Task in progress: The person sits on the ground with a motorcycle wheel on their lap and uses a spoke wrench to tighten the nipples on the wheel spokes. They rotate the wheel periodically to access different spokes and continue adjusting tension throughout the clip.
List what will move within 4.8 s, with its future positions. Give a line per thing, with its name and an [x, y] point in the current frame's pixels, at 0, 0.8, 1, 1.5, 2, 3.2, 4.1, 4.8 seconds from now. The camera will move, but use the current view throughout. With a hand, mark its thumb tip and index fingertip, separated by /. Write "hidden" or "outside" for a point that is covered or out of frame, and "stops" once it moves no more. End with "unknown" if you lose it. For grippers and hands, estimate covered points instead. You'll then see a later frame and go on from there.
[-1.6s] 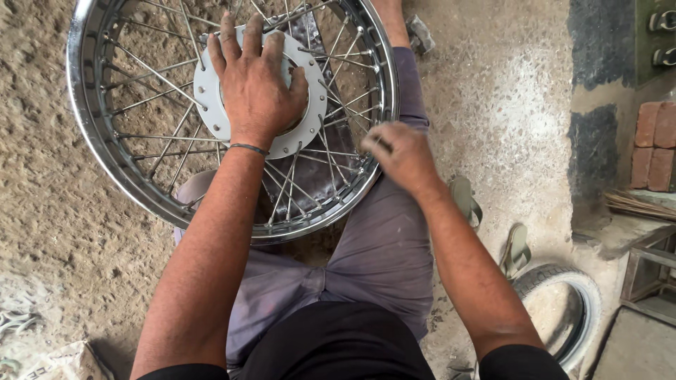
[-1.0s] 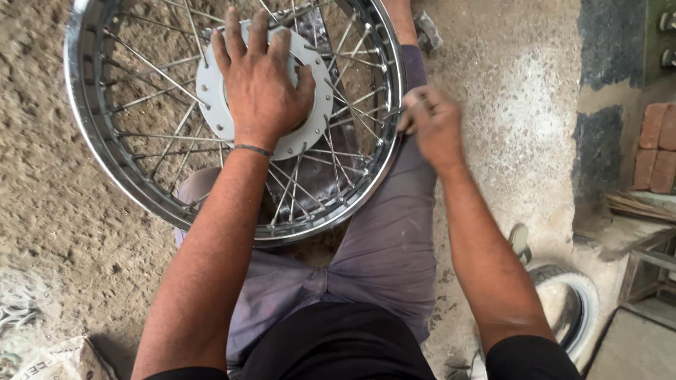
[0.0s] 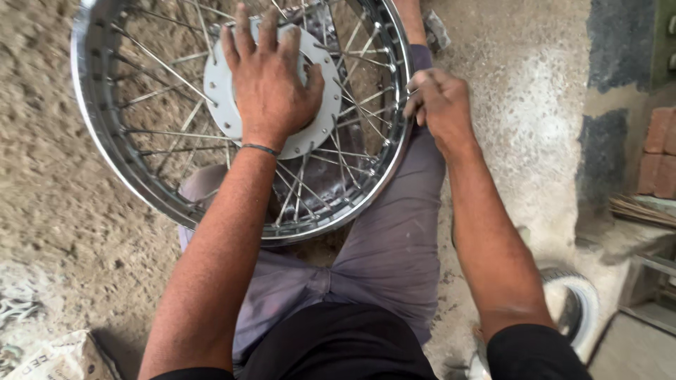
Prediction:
small metal spoke wrench: [412, 95] [410, 106] [409, 109] [408, 116] [383, 143] [405, 97] hidden [419, 103]
right hand: [418, 79]/[409, 91] [370, 145]/[380, 134] [365, 157]/[378, 142] [415, 100]/[406, 111] [366, 147]/[374, 138] [401, 84]/[395, 98] [377, 133]/[380, 133] [415, 92]/[411, 98]

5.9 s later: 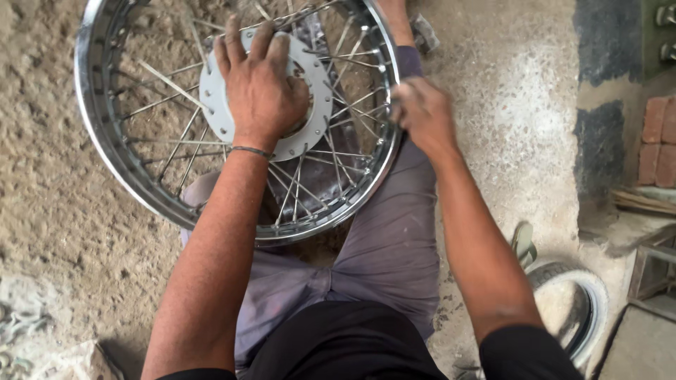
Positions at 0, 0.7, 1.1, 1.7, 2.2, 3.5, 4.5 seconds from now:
small metal spoke wrench: hidden [392, 158] [384, 119] [390, 168] [384, 179] [395, 159] [384, 176]
left hand: [290, 78]/[284, 36] [282, 82]/[304, 57] [283, 87]/[305, 60] [283, 86]/[302, 61] [286, 87]/[302, 62] [282, 88]/[302, 59] [288, 88]/[302, 65]
right hand: [400, 83]/[393, 92] [395, 157]/[393, 152] [377, 119]/[380, 117] [391, 170]/[396, 168] [379, 179]/[382, 176] [385, 144]/[389, 143] [379, 164]/[384, 164]

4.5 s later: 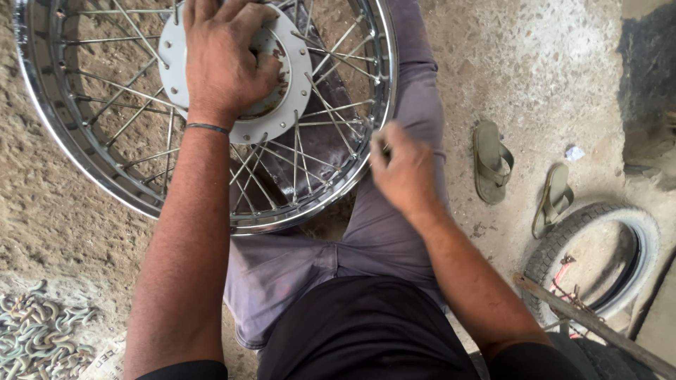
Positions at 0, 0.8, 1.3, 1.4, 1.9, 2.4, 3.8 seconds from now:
small metal spoke wrench: [382, 146] [390, 148] [378, 62] [387, 84] [385, 140] [383, 135] [422, 107]
left hand: [255, 59]/[265, 27] [255, 61]/[264, 26] [251, 57]/[263, 22] [252, 61]/[262, 24] [252, 60]/[259, 10] [249, 58]/outside [346, 119]/[353, 114]
right hand: [376, 132]/[381, 133] [378, 141]/[384, 140] [372, 52]/[375, 50] [386, 69]/[386, 69] [382, 134]/[386, 128] [378, 135]/[383, 130] [438, 106]/[433, 106]

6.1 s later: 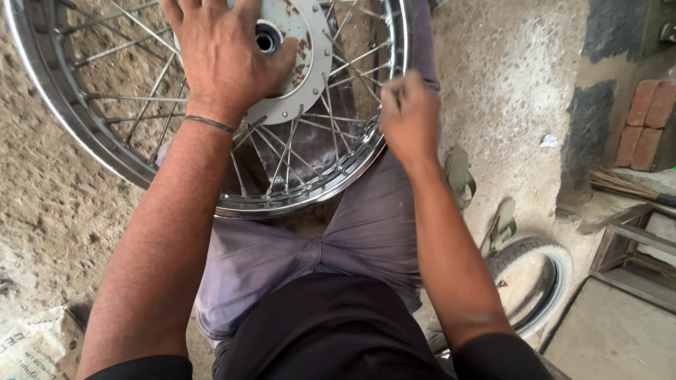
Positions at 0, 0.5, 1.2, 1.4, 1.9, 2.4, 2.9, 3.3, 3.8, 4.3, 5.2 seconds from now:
chrome spoked motorcycle wheel: [238, 44] [238, 36] [235, 36] [235, 36] [243, 37] [235, 36] [235, 37] [237, 29] [236, 34] [236, 38] [238, 42]
small metal spoke wrench: [395, 97] [402, 129] [375, 132] [373, 138] [404, 79] [399, 120] [409, 107] [418, 96] [393, 124] [391, 126] [431, 71]
right hand: [385, 95]/[388, 94] [399, 125]/[407, 126] [364, 131]/[375, 126] [353, 148]/[363, 124] [415, 48]/[413, 49] [397, 122]/[405, 126] [406, 94]/[407, 97] [437, 91]/[443, 91] [391, 126]/[401, 131] [386, 127]/[396, 132] [436, 59]/[443, 65]

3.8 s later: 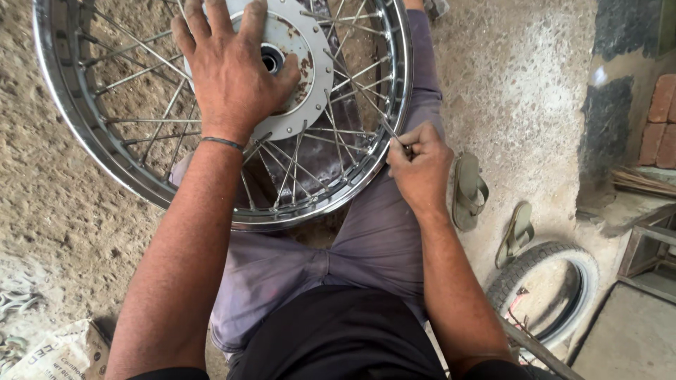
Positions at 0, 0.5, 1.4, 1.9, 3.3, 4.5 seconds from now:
small metal spoke wrench: [394, 135] [393, 137] [429, 84] [394, 138] [398, 114] [412, 119]
right hand: [392, 137]/[402, 142] [388, 138]/[398, 143] [433, 73]/[440, 78] [387, 131]/[393, 130] [386, 107]/[392, 126] [414, 107]/[424, 109]

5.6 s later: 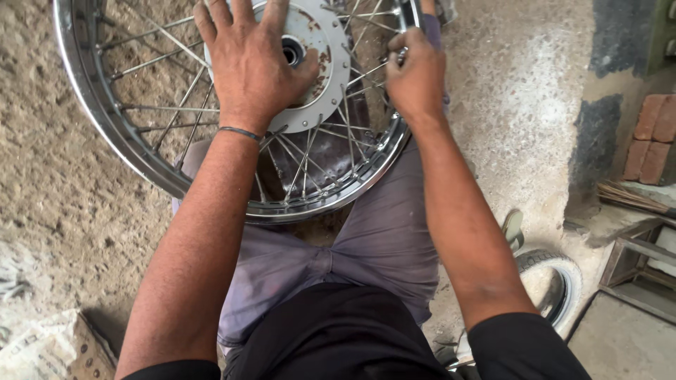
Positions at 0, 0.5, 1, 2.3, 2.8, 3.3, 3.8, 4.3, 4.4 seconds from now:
small metal spoke wrench: [399, 59] [416, 88] [430, 69] [399, 124] [429, 68] [420, 88] [425, 90] [430, 93] [424, 90]
right hand: [396, 57]/[398, 49] [404, 81]/[410, 80] [433, 61]/[432, 64] [381, 135]/[391, 116] [438, 51]/[431, 56] [413, 85]/[416, 82] [398, 95]/[402, 98] [435, 80]/[433, 79] [420, 83]/[421, 81]

